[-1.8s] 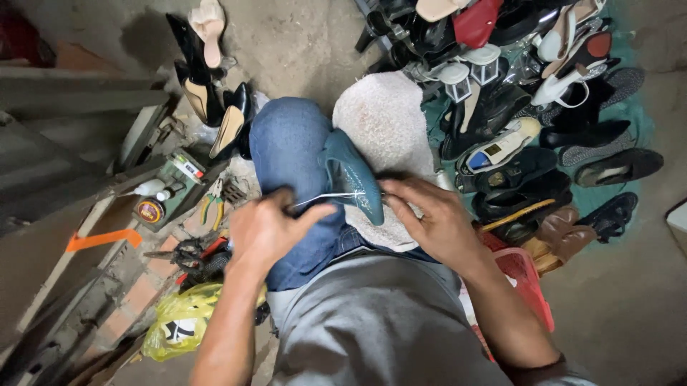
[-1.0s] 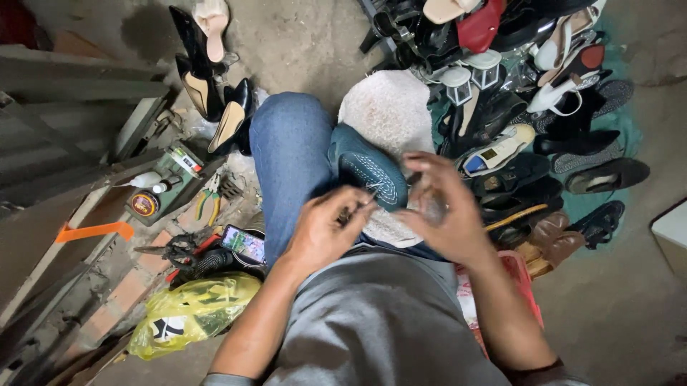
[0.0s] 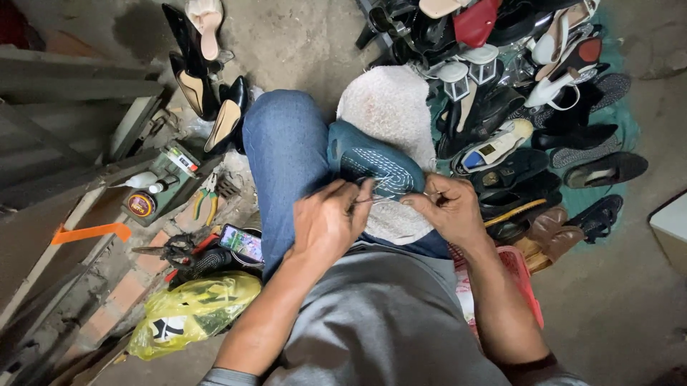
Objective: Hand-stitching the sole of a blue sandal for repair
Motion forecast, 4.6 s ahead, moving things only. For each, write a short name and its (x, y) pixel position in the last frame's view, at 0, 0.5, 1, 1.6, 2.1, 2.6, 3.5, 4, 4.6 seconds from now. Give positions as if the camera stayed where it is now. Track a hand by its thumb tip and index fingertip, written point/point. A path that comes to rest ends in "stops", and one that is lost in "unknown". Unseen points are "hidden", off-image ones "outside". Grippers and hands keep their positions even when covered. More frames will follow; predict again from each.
stitching awl: (356, 202) (365, 202) (302, 203) (359, 212) (376, 190) (373, 184) (388, 179) (382, 184) (389, 184)
white thread: (384, 196) (386, 188) (350, 188) (383, 188) (433, 186) (445, 171) (444, 173) (398, 199) hidden
left hand: (368, 193)/(356, 206) (380, 208)/(382, 192) (322, 202)/(324, 185) (374, 208)/(380, 206) (379, 197)/(392, 190) (370, 202)/(379, 182) (371, 203)/(389, 188) (360, 207)/(384, 195) (374, 196)/(391, 189)
right hand: (405, 197)/(436, 209) (403, 198)/(430, 203) (459, 163)/(475, 168) (467, 180)/(464, 210) (414, 194)/(410, 193) (429, 175)/(427, 188) (428, 175)/(426, 186) (401, 189)/(412, 194) (399, 196)/(410, 196)

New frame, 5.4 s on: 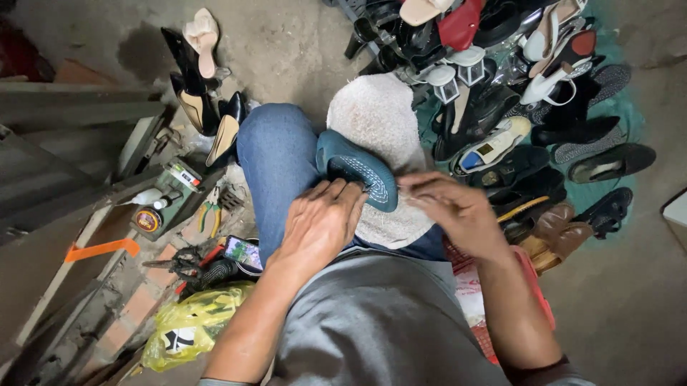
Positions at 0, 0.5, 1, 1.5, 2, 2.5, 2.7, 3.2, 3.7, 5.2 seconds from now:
stitching awl: hidden hidden hidden (313, 213) (329, 211) (348, 229) (352, 204) (345, 218) (337, 206) (358, 205)
white thread: hidden hidden (382, 184) (328, 195) (336, 194) (343, 197) (348, 209) (352, 192) (358, 191) (399, 210)
left hand: (361, 197)/(354, 203) (365, 195)/(356, 207) (366, 199)/(348, 209) (340, 218)/(307, 225) (349, 204)/(332, 181) (369, 227)/(349, 251) (361, 204)/(347, 224) (365, 225)/(363, 223) (361, 206)/(352, 184) (351, 213)/(363, 188)
right hand: (420, 203)/(407, 202) (399, 198)/(392, 175) (398, 199)/(391, 166) (409, 197)/(396, 201) (416, 209)/(412, 171) (381, 209)/(389, 202) (387, 202)/(395, 200) (413, 185)/(415, 190) (435, 163)/(446, 156) (375, 205)/(382, 196)

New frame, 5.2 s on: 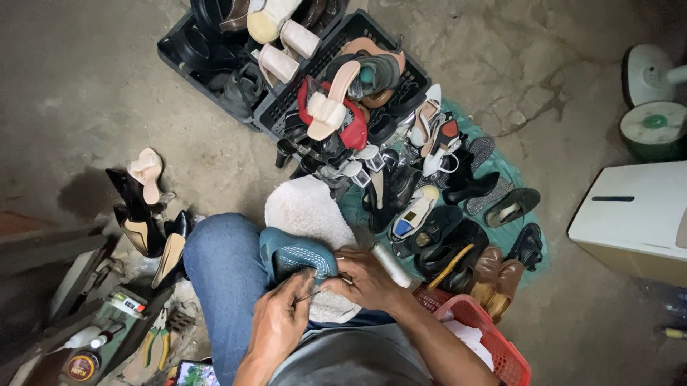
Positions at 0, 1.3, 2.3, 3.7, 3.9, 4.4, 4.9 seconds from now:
blue sandal with white stitching: (298, 255) (321, 283) (336, 259) (350, 266) (339, 276) (351, 264) (380, 239)
stitching awl: (309, 292) (240, 285) (323, 269) (298, 264) (302, 264) (275, 257) (287, 266)
left hand: (304, 300)/(310, 274) (244, 305)/(243, 287) (312, 292)/(328, 271) (327, 267)/(303, 252) (324, 267)/(309, 253) (291, 252)/(298, 251) (286, 277)/(293, 260)
right hand: (322, 287)/(327, 278) (360, 267)/(373, 277) (363, 254)/(355, 256) (370, 232)/(362, 250) (356, 246)/(356, 260) (350, 320)/(361, 285) (383, 272)/(386, 271)

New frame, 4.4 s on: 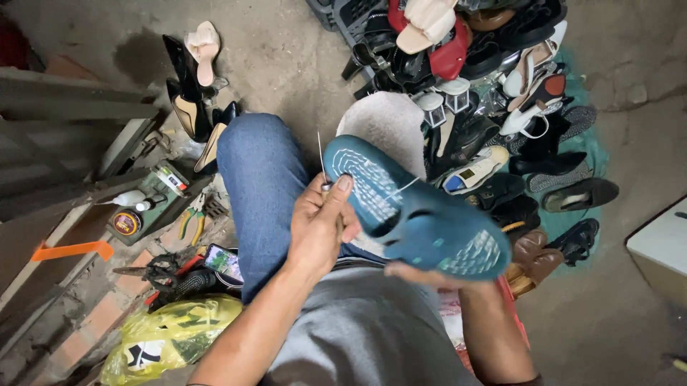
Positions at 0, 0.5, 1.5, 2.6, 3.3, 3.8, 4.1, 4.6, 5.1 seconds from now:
blue sandal with white stitching: (413, 212) (447, 192) (443, 193) (402, 222) (386, 231) (352, 227) (352, 216) (351, 209) (345, 206)
stitching awl: (325, 180) (336, 193) (369, 189) (358, 188) (352, 188) hidden hidden hidden hidden
white thread: (406, 187) (406, 187) (406, 187) (406, 187) (406, 187) (357, 180) (352, 172) (345, 159) (310, 198)
left hand: (344, 179)/(351, 180) (334, 205)/(344, 189) (359, 206)/(376, 192) (345, 201)/(367, 198) (346, 207)/(354, 188) (321, 197)/(332, 182) (320, 186)/(322, 176) (320, 178)/(325, 167) (314, 173)/(313, 167)
right hand: (386, 265)/(406, 235) (430, 227)/(435, 227) (431, 234)/(439, 214) (392, 263)/(397, 220) (380, 273)/(395, 212) (360, 255)/(358, 208) (380, 261)/(359, 197) (396, 135)/(394, 121) (378, 188)/(372, 192)

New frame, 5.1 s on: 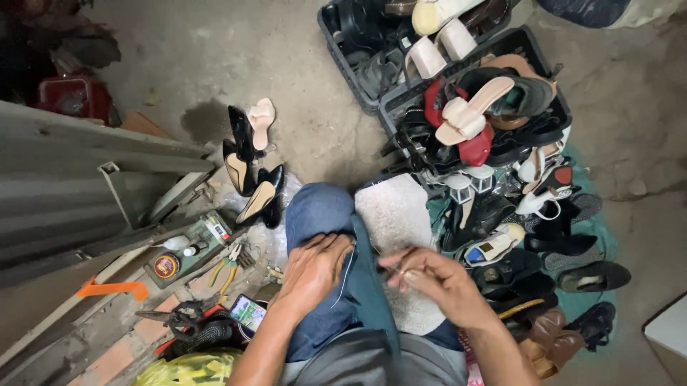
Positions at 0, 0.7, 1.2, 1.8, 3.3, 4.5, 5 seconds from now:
blue sandal with white stitching: (371, 285) (378, 298) (369, 292) (374, 299) (388, 284) (377, 285) (377, 285)
stitching awl: hidden hidden hidden (323, 267) (348, 261) (314, 271) (345, 286)
white thread: (346, 277) (350, 287) (349, 304) (338, 260) (353, 259) (341, 254) (348, 251)
left hand: (348, 251)/(347, 245) (359, 257)/(362, 260) (347, 253)/(348, 258) (347, 273)/(309, 278) (356, 264)/(360, 251) (334, 267)/(334, 264) (344, 279)/(344, 258)
right hand: (407, 277)/(401, 281) (384, 257)/(382, 248) (382, 262)/(361, 229) (381, 274)/(358, 251) (418, 325)/(416, 283) (436, 316)/(428, 318) (427, 298)/(430, 318)

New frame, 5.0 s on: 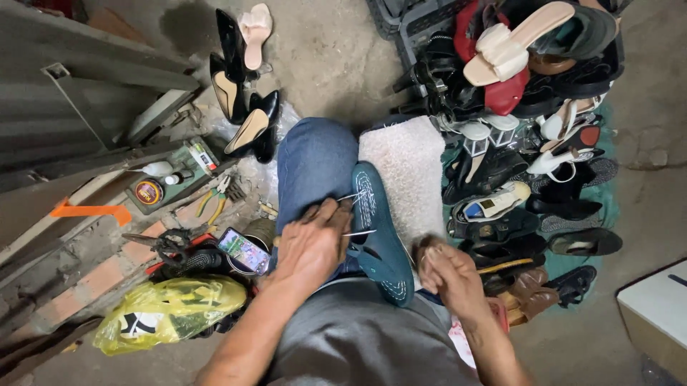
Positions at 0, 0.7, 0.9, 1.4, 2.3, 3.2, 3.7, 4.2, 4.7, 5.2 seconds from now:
blue sandal with white stitching: (380, 234) (406, 241) (419, 240) (394, 220) (385, 246) (401, 251) (404, 249) (403, 253) (435, 224) (445, 220)
stitching awl: (346, 233) (359, 209) (351, 208) (348, 226) (357, 266) (368, 273) (370, 273) (366, 274) (400, 260) (367, 253)
white thread: (350, 197) (373, 204) (366, 204) (347, 184) (461, 246) (447, 235) (436, 226) hidden hidden hidden
left hand: (344, 226)/(346, 204) (361, 213)/(363, 195) (363, 213)/(365, 205) (363, 223)/(369, 216) (373, 244)/(377, 243) (383, 248)/(387, 247) (384, 247)/(387, 248) (373, 248)/(377, 243) (420, 239)/(424, 239) (379, 230)/(378, 235)
right hand: (431, 252)/(432, 272) (441, 283)/(436, 261) (461, 278)/(451, 256) (426, 250)/(418, 244) (472, 253)/(478, 251) (430, 242)/(432, 211) (507, 225)/(483, 253) (399, 383)/(409, 273) (451, 297)/(467, 269) (488, 260)/(474, 250)

